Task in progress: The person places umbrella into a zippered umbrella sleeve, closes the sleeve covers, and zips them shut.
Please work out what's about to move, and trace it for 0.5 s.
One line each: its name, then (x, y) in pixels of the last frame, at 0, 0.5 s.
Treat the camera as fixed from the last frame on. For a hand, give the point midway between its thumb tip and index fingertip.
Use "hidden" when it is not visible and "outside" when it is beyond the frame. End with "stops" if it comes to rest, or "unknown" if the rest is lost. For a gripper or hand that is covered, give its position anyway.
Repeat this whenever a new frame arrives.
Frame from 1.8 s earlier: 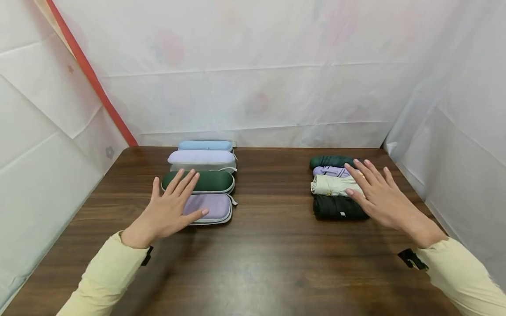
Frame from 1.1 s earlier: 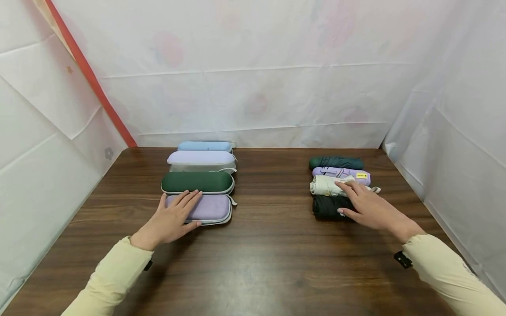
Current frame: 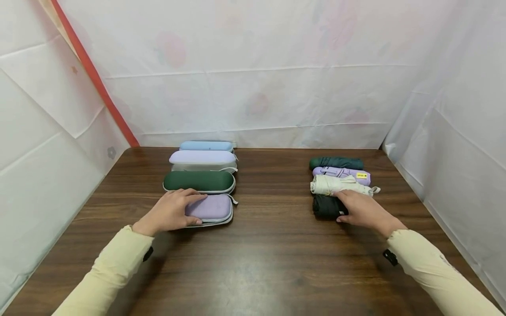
mauve zippered umbrella case: (201, 209) (212, 213)
left hand: (196, 210) (210, 207)

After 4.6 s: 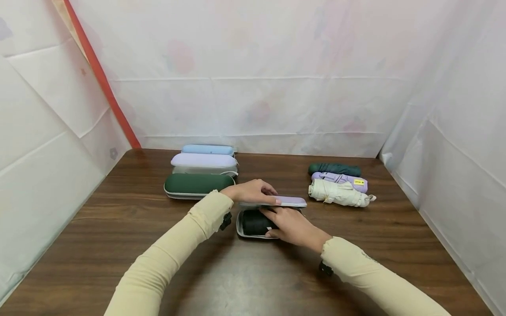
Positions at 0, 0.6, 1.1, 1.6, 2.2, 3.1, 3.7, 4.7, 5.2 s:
left hand: (272, 200) (272, 202) (273, 216) (271, 222) (261, 204) (248, 207) (235, 208) (227, 217) (232, 219)
right hand: (256, 223) (267, 223) (275, 213) (267, 225) (265, 224) (265, 225) (265, 225) (263, 221) (260, 218)

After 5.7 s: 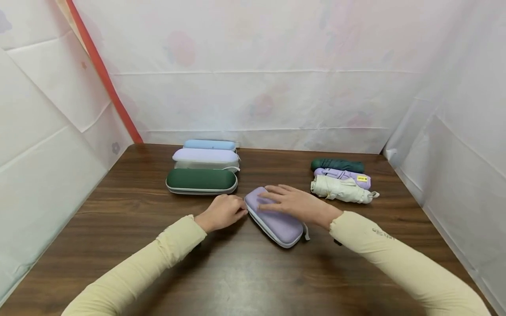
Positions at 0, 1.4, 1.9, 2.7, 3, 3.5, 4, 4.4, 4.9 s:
left hand: (238, 214) (242, 219) (238, 219) (229, 219) (231, 224) (239, 231) (235, 229) (243, 211) (244, 207)
right hand: (264, 208) (270, 215) (273, 218) (273, 219) (273, 219) (272, 218) (277, 214) (296, 215) (295, 211)

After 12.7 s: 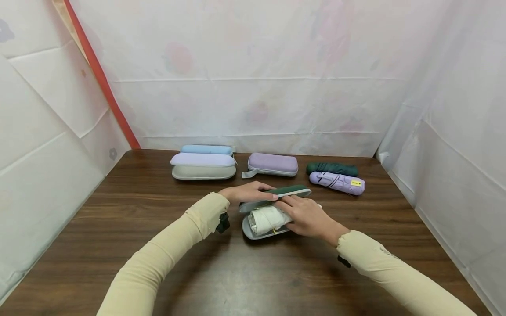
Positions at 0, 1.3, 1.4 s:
right hand: (272, 216) (290, 204) (296, 197)

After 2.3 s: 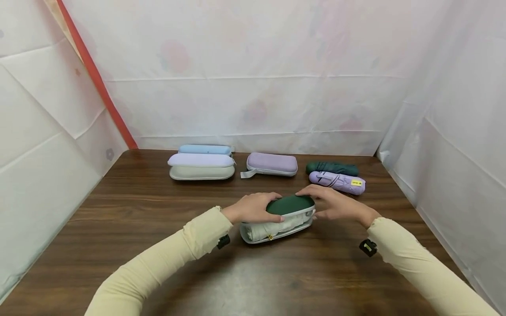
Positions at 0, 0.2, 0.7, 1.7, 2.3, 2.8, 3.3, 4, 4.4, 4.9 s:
left hand: (277, 208) (279, 210) (280, 222) (277, 225) (255, 214) (252, 213) (247, 213) (227, 215) (225, 222) (234, 228)
right hand: (298, 207) (295, 206) (297, 211) (279, 221) (276, 222) (276, 221) (276, 221) (276, 219) stops

